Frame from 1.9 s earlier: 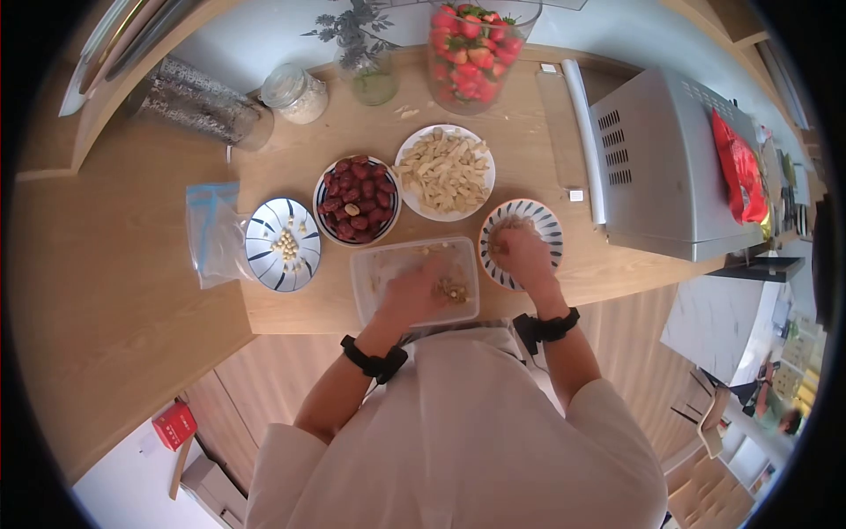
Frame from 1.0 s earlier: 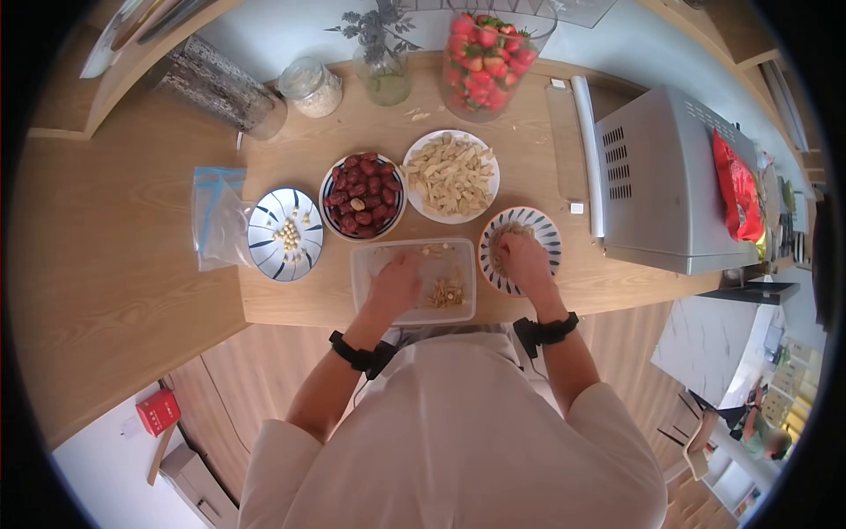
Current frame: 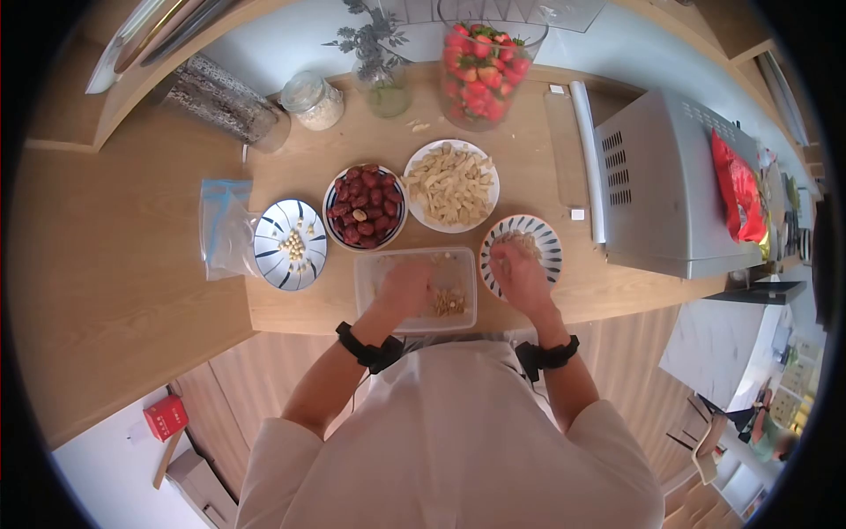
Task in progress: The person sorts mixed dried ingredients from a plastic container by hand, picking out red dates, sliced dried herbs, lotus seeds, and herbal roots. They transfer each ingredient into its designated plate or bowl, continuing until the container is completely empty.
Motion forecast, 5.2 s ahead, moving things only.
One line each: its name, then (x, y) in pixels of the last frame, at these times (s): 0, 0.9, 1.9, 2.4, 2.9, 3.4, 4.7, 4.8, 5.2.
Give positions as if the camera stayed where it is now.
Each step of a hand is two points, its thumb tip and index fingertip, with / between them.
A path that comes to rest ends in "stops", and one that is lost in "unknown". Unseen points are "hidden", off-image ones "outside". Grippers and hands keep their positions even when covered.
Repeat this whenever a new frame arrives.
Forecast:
left hand: (426, 289)/(424, 283) (362, 282)/(352, 285) (366, 282)/(357, 286) (365, 294)/(357, 291) (384, 305)/(385, 304) (422, 312)/(423, 309) (461, 296)/(454, 291) (463, 298)/(454, 292) (461, 303)/(455, 292)
right hand: (493, 262)/(496, 251) (435, 296)/(432, 288) (383, 289)/(386, 285) (429, 211)/(441, 187) (467, 266)/(477, 249) stops

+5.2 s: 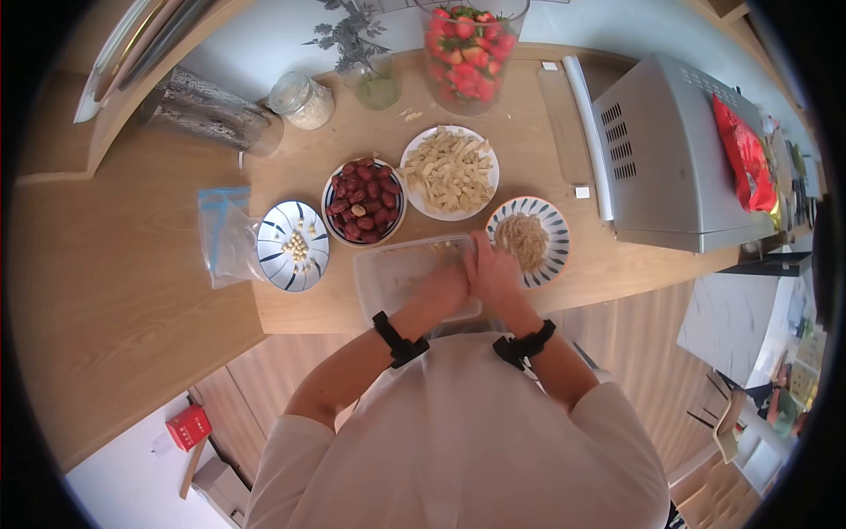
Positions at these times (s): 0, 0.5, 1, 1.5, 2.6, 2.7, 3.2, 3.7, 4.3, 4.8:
clear rectangular plastic container: (418, 282) (412, 283) (392, 293) (375, 292) (357, 300) stops
left hand: (469, 292)/(462, 281) (466, 306)/(465, 298) (445, 307)/(444, 302) (388, 299)/(389, 294) (323, 286)/(314, 274) (323, 286)/(314, 274) (319, 297)/(310, 283) (302, 289)/(303, 284) (279, 261)/(283, 261) (285, 280)/(285, 278)
right hand: (469, 252)/(475, 238) (464, 254)/(471, 240) (439, 258)/(443, 243) (415, 259)/(420, 242) (399, 270)/(399, 261) (394, 268)/(396, 261) (367, 280)/(380, 279) (358, 290)/(364, 287) (292, 261)/(293, 256) (340, 254)/(343, 245)

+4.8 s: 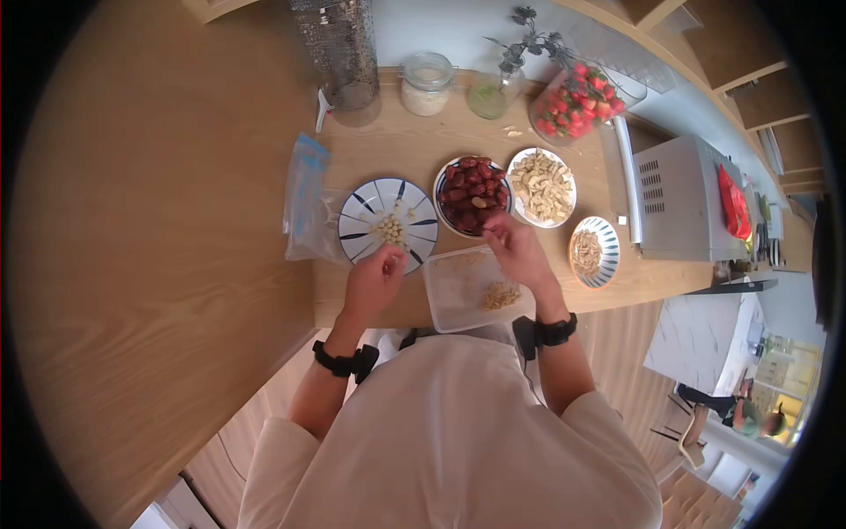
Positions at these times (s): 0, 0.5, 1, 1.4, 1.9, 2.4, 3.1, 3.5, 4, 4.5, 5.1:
clear rectangular plastic container: (477, 286) (482, 285) (473, 283) (473, 284) (472, 284) (474, 283) (475, 281) (477, 281) (480, 282) (490, 281) (505, 283)
small heap of tan dried herbal roots: (501, 296) (501, 296) (501, 296) (501, 296) (501, 296) (498, 290) (506, 291) (510, 292) (499, 293) (511, 289) (524, 285)
left hand: (404, 258)/(398, 257) (457, 284)/(455, 274) (454, 275)/(453, 259) (464, 286)/(449, 269) (474, 290)/(464, 266) (484, 280)/(475, 257) (506, 302)/(502, 260) (513, 304)/(515, 290) (477, 300)/(470, 298) (501, 291)/(487, 259) (531, 300)/(522, 270)
right hand: (486, 236)/(489, 229) (520, 252)/(525, 249) (521, 253)/(524, 246) (521, 252)/(522, 251) (519, 253)/(521, 254) (522, 253)/(522, 252) (522, 254)/(523, 254) (522, 253)/(524, 254) (522, 254)/(524, 255) (533, 255)/(530, 257) (546, 258)/(540, 262)

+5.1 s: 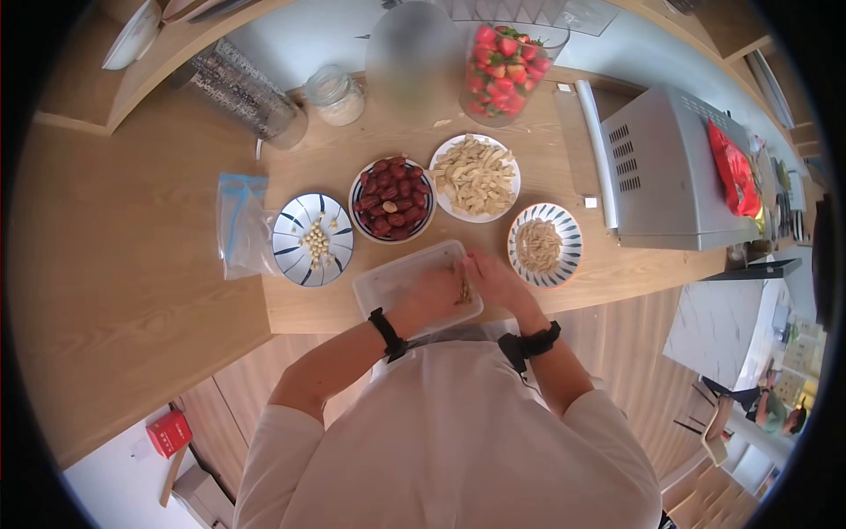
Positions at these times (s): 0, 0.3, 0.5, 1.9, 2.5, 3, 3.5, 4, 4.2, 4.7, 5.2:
clear rectangular plastic container: (419, 290) (424, 289) (429, 288) (457, 281) (435, 286) (431, 288) (430, 288) (432, 287) (435, 287) (441, 286) (446, 284)
small heap of tan dried herbal roots: (461, 287) (467, 287) (470, 289) (549, 237) hidden hidden hidden hidden hidden hidden hidden
left hand: (466, 304)/(456, 271) (463, 295)/(461, 277) (461, 293)/(464, 275) (542, 248)/(549, 235) (406, 266)/(409, 252) (399, 272)/(406, 252) (401, 272)/(408, 252) (401, 272)/(408, 251) stops
right hand: (468, 259)/(467, 263) (473, 262)/(473, 255) (479, 264)/(482, 255) (566, 272)/(562, 269) (463, 282)/(458, 272) (448, 299)/(460, 286) (453, 307)/(457, 298) (460, 313)/(456, 310) (460, 316)/(460, 316) (459, 278)/(462, 283) (540, 234)/(541, 230)

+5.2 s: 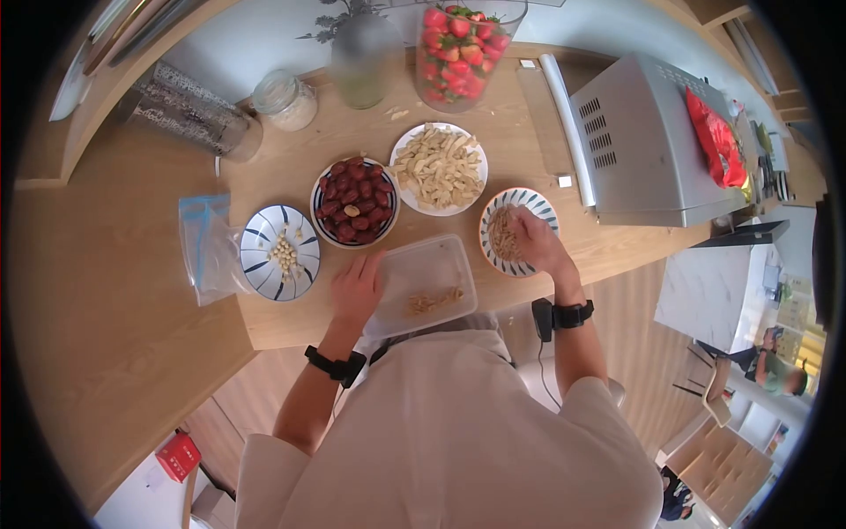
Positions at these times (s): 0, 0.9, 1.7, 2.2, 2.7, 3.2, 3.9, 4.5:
left hand: (373, 274)/(381, 252) (371, 274)/(381, 252) (372, 274)/(376, 253) (376, 273)/(377, 254) (379, 274)/(379, 256) (404, 285)/(398, 272) (419, 300)/(389, 276) (433, 304)/(427, 298)
right hand: (512, 222)/(513, 218) (522, 240)/(521, 218) (406, 307)/(424, 282) (411, 294)/(412, 287) (412, 289)/(412, 282) (489, 225)/(489, 217) (460, 273)/(473, 273) (462, 274)/(479, 287)

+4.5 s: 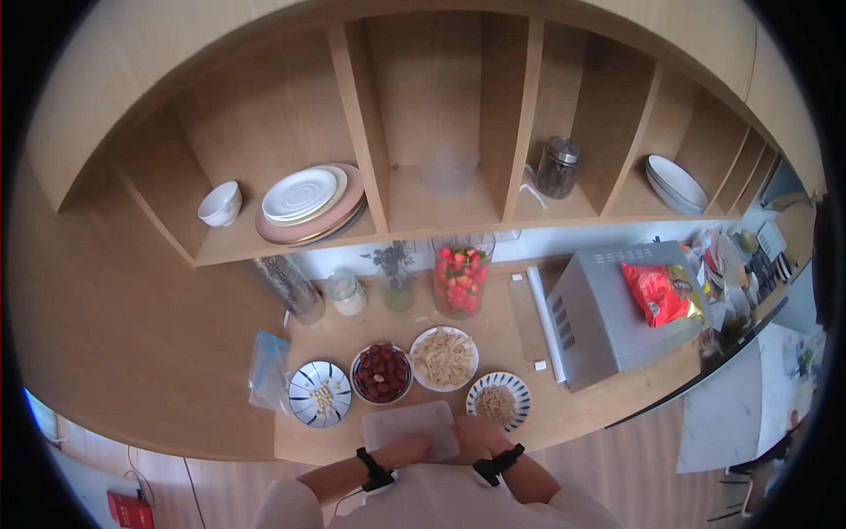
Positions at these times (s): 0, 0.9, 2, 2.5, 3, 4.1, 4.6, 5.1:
left hand: (428, 453)/(425, 449) (416, 461)/(416, 460) (487, 406)/(484, 404) (434, 423)/(433, 418) (407, 450)/(406, 450) (431, 442)/(429, 432) (445, 448)/(445, 447) (438, 448)/(437, 447)
right hand: (449, 428)/(462, 440) (447, 426)/(458, 434) (493, 421)/(498, 425) (483, 423)/(488, 426) (456, 421)/(469, 431) stops

